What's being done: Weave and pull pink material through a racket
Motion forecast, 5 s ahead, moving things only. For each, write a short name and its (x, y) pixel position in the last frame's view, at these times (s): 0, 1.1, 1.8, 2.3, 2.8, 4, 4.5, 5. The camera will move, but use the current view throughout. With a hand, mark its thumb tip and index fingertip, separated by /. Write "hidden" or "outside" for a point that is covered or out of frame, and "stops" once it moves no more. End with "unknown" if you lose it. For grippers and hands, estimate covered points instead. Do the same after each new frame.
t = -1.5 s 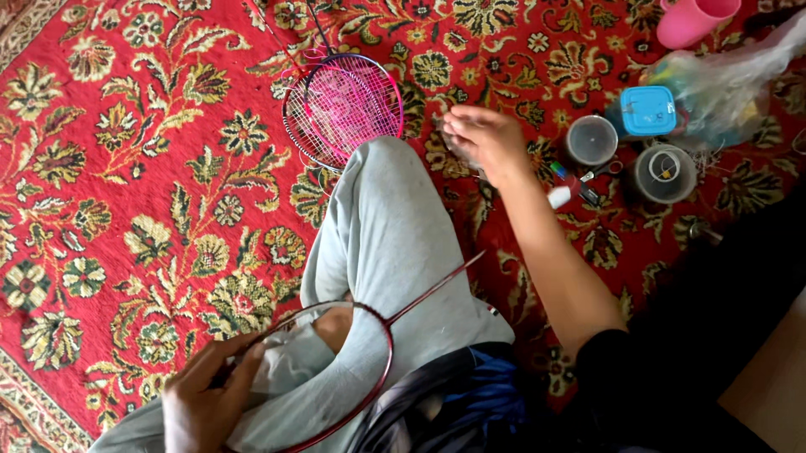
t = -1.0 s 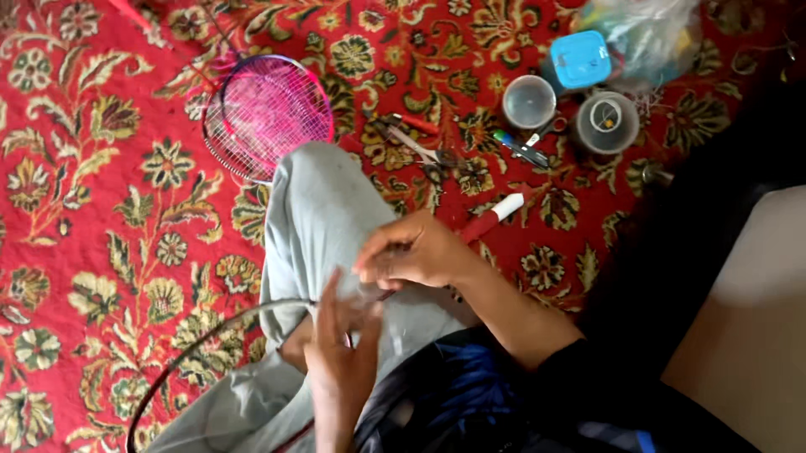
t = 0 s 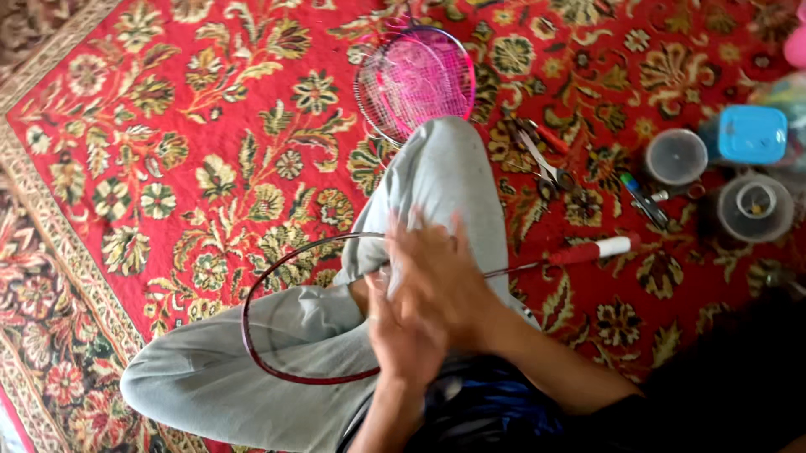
dark red unstrung badminton racket: (334, 308) (334, 308) (334, 308) (314, 313) (303, 315) (332, 269) (328, 260) (341, 240)
left hand: (373, 276)/(421, 239) (394, 362)/(422, 267) (322, 334)/(322, 321) unknown
right hand: (395, 308)/(379, 238) (407, 296)/(410, 201) (360, 414)/(335, 319) (438, 346)/(407, 338) (566, 237)/(560, 217) (412, 298)/(400, 282) (391, 311)/(378, 300) (421, 306)/(402, 274)

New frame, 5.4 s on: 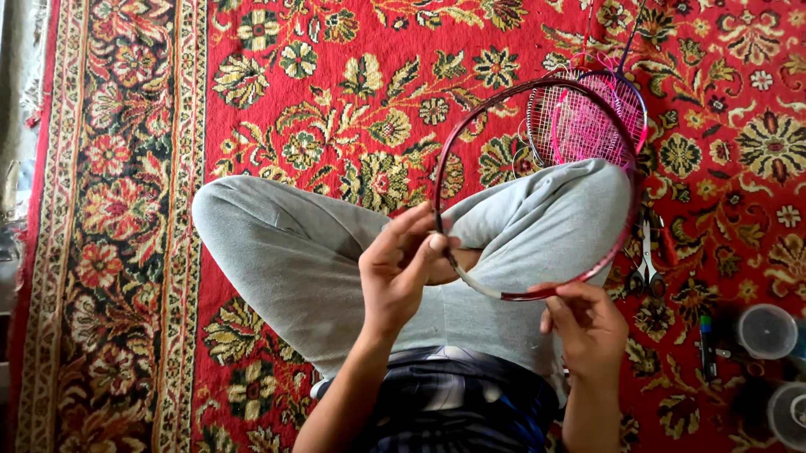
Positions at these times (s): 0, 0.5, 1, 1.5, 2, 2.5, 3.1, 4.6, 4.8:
dark red unstrung badminton racket: (535, 189) (540, 208) (520, 197) (482, 221) (483, 227) (513, 197) (508, 219) (498, 194) (491, 202)
left hand: (440, 243)/(434, 213) (432, 225)/(429, 204) (455, 252)/(454, 226) (491, 270)/(494, 245) (499, 276)/(508, 251) (467, 245)/(470, 226) (459, 200)/(451, 179) (468, 233)/(473, 215) (474, 243)/(478, 224)
right hand: (551, 302)/(556, 299) (545, 317)/(565, 299) (546, 298)/(543, 275) (519, 296)/(501, 283) (521, 298)/(502, 284) (541, 291)/(538, 271) (516, 315)/(534, 311) (535, 275)/(526, 272) (531, 278)/(519, 274)

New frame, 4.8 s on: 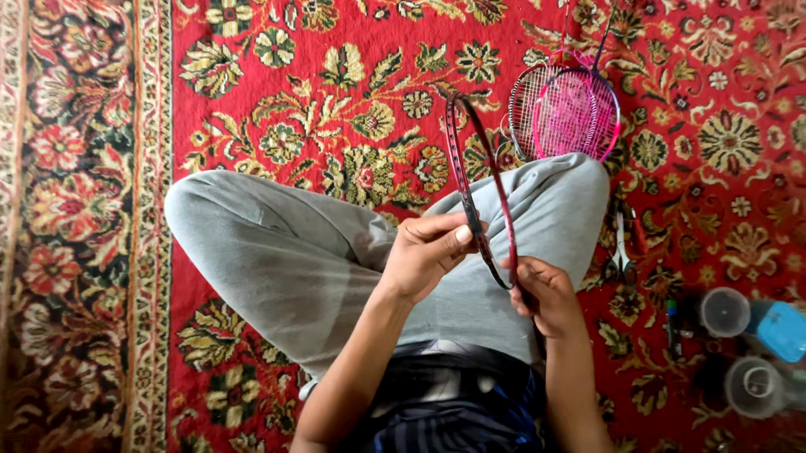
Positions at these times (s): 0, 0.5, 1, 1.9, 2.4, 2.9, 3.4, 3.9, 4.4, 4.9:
dark red unstrung badminton racket: (482, 193) (486, 201) (484, 202) (477, 203) (481, 201) (484, 202) (532, 180) (485, 172) (511, 184) (490, 205)
left hand: (469, 234)/(473, 215) (496, 247)/(497, 222) (488, 237)/(496, 220) (477, 232)/(487, 236) (497, 246)/(496, 218) (498, 253)/(494, 222) (478, 247)/(473, 222) (441, 227)/(454, 216) (468, 259)/(473, 262) (474, 267)/(455, 256)
right hand: (520, 267)/(507, 264) (523, 271)/(502, 267) (522, 269)/(501, 269) (517, 270)/(497, 266) (518, 269)/(500, 277) (519, 266)/(501, 281) (553, 272)/(542, 263) (553, 231)/(551, 234) (495, 254)/(500, 254) (484, 270)/(506, 269)

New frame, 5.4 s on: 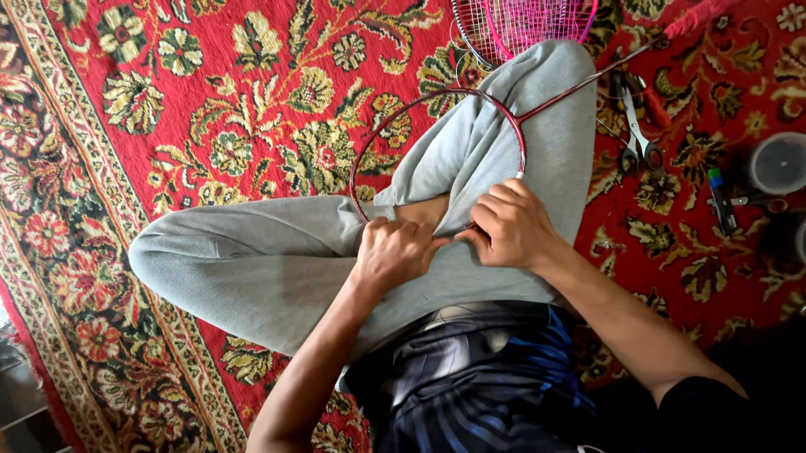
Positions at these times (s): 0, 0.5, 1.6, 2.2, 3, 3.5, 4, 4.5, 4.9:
dark red unstrung badminton racket: (438, 165) (436, 167) (367, 39) outside outside (696, 13) stops
pink and purple racket with pink strings and blue grip: (539, 13) (539, 13) (539, 13) (539, 13) outside outside (481, 89) (426, 179) (399, 203)
left hand: (447, 242)/(423, 239) (445, 242)/(422, 240) (274, 22)/outside (479, 7)/(476, 0) (532, 21)/(514, 41) (491, 0)/(495, 14) (397, 78)/(398, 71) (321, 167)/(318, 135) (305, 217)/(303, 192)
right hand: (453, 238)/(479, 224) (450, 238)/(478, 225) (529, 160)/(522, 155) (605, 115)/(605, 107) (709, 106)/(720, 101) (671, 55)/(696, 34) (614, 74)/(606, 52) (549, 150)/(538, 137) (507, 178)/(497, 166)

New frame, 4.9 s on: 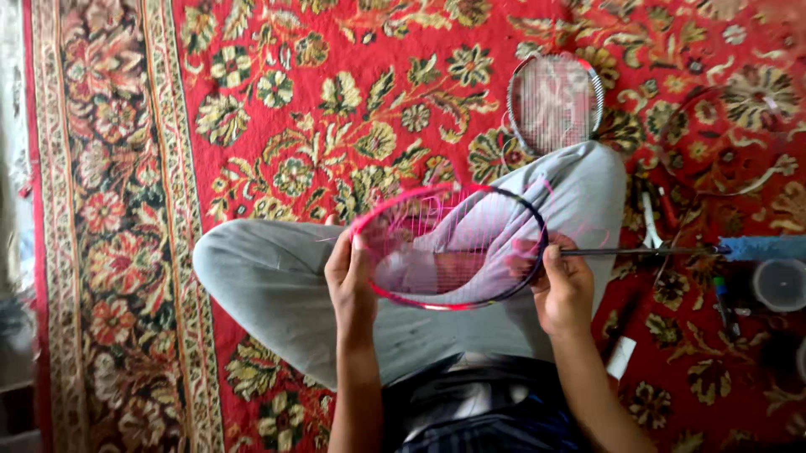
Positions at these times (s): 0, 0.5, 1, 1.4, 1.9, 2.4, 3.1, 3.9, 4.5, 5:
pink and purple racket with pink strings and blue grip: (450, 247) (456, 237) (464, 231) (437, 221) (446, 208) (450, 206) (453, 203) (462, 193) (468, 195) (475, 187)
left hand: (374, 238)/(376, 217) (378, 272)/(373, 218) (378, 261)/(374, 230) (348, 235)/(350, 213) (359, 237)/(375, 232) (367, 226)/(384, 225) (364, 227)/(367, 213) (366, 247)/(381, 250) (366, 226)/(372, 229) (383, 225)/(391, 230)
right hand: (553, 247)/(544, 234) (563, 243)/(550, 232) (568, 243)/(555, 234) (527, 245)/(524, 238) (534, 231)/(531, 231) (527, 242)/(518, 231) (506, 252)/(499, 238) (513, 247)/(504, 234) (521, 244)/(513, 232) (524, 241)/(519, 229)

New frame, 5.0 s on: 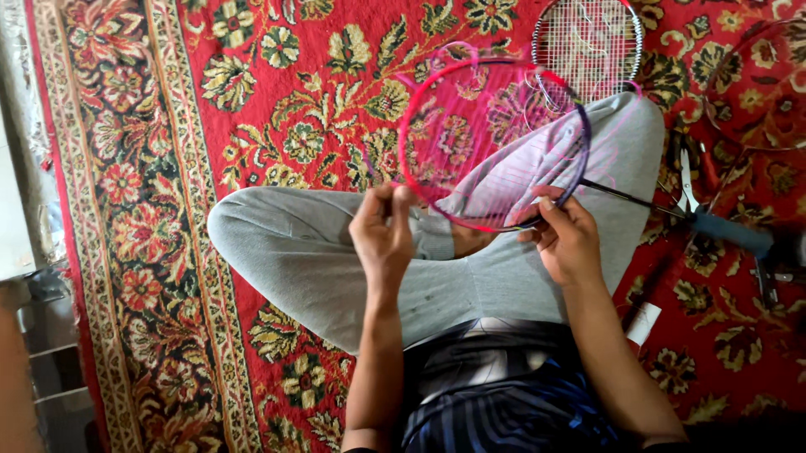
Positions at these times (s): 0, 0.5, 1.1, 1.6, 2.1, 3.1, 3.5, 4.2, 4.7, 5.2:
pink and purple racket with pink strings and blue grip: (494, 145) (497, 139) (496, 141) (504, 137) (504, 138) (478, 152) (491, 137) (448, 129) (486, 121) (504, 127)
left hand: (399, 189)/(407, 194) (422, 202)/(417, 186) (431, 188)/(428, 188) (404, 199)/(402, 181) (403, 187)/(405, 182) (346, 178)/(372, 184) (401, 220)/(423, 184) (406, 185)/(395, 171) (458, 207)/(459, 208) (483, 214)/(482, 217)
right hand: (545, 201)/(538, 189) (547, 200)/(538, 189) (547, 198)/(537, 189) (548, 196)/(540, 186) (546, 196)/(540, 185) (543, 196)/(533, 189) (543, 192)/(535, 188) (510, 212)/(511, 214) (522, 224)/(517, 226) (532, 226)/(526, 229)

